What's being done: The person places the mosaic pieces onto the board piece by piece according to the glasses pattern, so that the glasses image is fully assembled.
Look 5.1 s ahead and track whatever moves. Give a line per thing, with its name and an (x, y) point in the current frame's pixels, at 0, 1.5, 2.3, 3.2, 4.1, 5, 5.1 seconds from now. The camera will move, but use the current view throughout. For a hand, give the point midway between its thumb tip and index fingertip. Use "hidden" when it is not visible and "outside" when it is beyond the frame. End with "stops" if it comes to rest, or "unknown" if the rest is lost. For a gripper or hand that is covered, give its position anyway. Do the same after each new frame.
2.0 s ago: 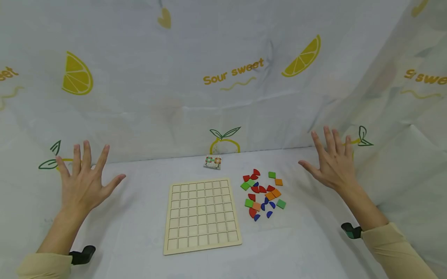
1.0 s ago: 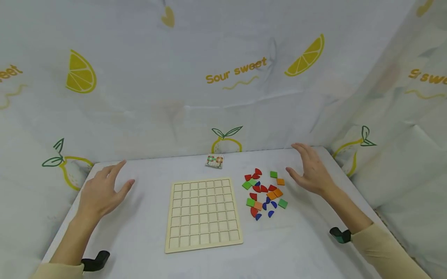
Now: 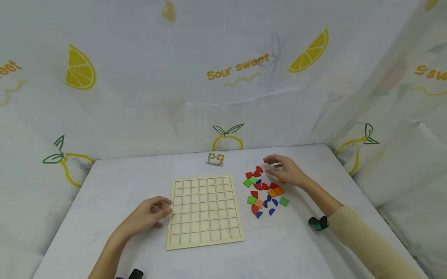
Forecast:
red quarter-circle piece: (259, 169) (260, 167) (238, 172) (228, 186) stops
right hand: (271, 166) (265, 169) (242, 175) (232, 189) (246, 175) (286, 179) (287, 180)

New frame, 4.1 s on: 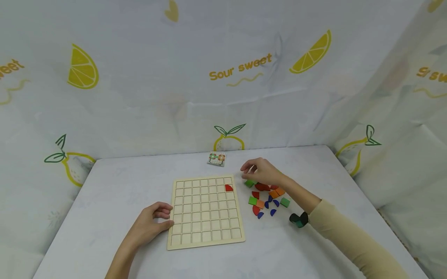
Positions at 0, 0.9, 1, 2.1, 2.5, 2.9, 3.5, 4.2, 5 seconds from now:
orange square piece: (283, 180) (283, 180) (283, 179) (278, 175) (263, 172) (252, 173) (228, 181) (222, 188) (221, 189)
right hand: (248, 176) (287, 179) (288, 180) (284, 177) (270, 175) (258, 175) (234, 184) (226, 189) (232, 186)

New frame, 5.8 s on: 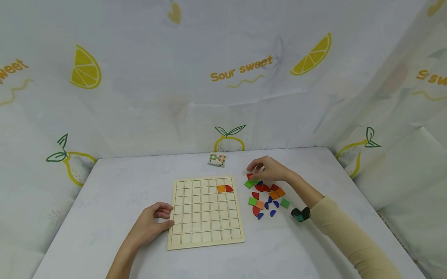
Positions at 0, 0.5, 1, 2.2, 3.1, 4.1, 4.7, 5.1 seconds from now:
red quarter-circle piece: (258, 176) (258, 176) (257, 176) (240, 173) (219, 182) (215, 187) stops
right hand: (254, 176) (262, 176) (262, 176) (246, 175) (224, 184) (218, 190) stops

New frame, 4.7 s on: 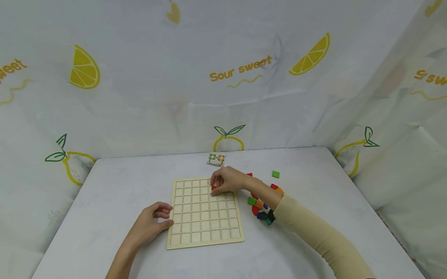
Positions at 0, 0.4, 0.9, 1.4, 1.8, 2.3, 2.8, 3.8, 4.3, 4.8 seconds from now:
right hand: (217, 192) (217, 191) (217, 187) (216, 191) (217, 189) (228, 182) (242, 180) (273, 193) (277, 197) (277, 195)

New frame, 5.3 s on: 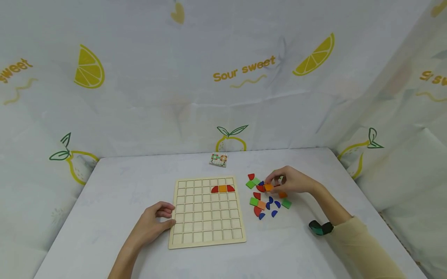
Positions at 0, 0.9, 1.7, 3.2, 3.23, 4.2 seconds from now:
orange square piece: (269, 187) (233, 185) (217, 197) stops
right hand: (273, 189) (238, 187) (220, 199) (231, 193) (232, 192) (263, 190)

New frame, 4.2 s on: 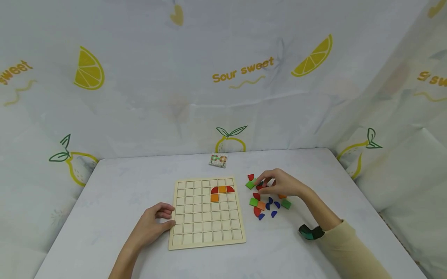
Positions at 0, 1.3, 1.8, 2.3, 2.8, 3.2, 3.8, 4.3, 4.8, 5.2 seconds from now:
red quarter-circle piece: hidden (267, 187) (268, 188) (267, 187) (255, 186) (239, 187) (226, 189) (221, 191) (215, 195) (214, 197)
right hand: (262, 190) (271, 191) (272, 191) (271, 190) (259, 189) (244, 191) (230, 193) (224, 194) (219, 198) (219, 198)

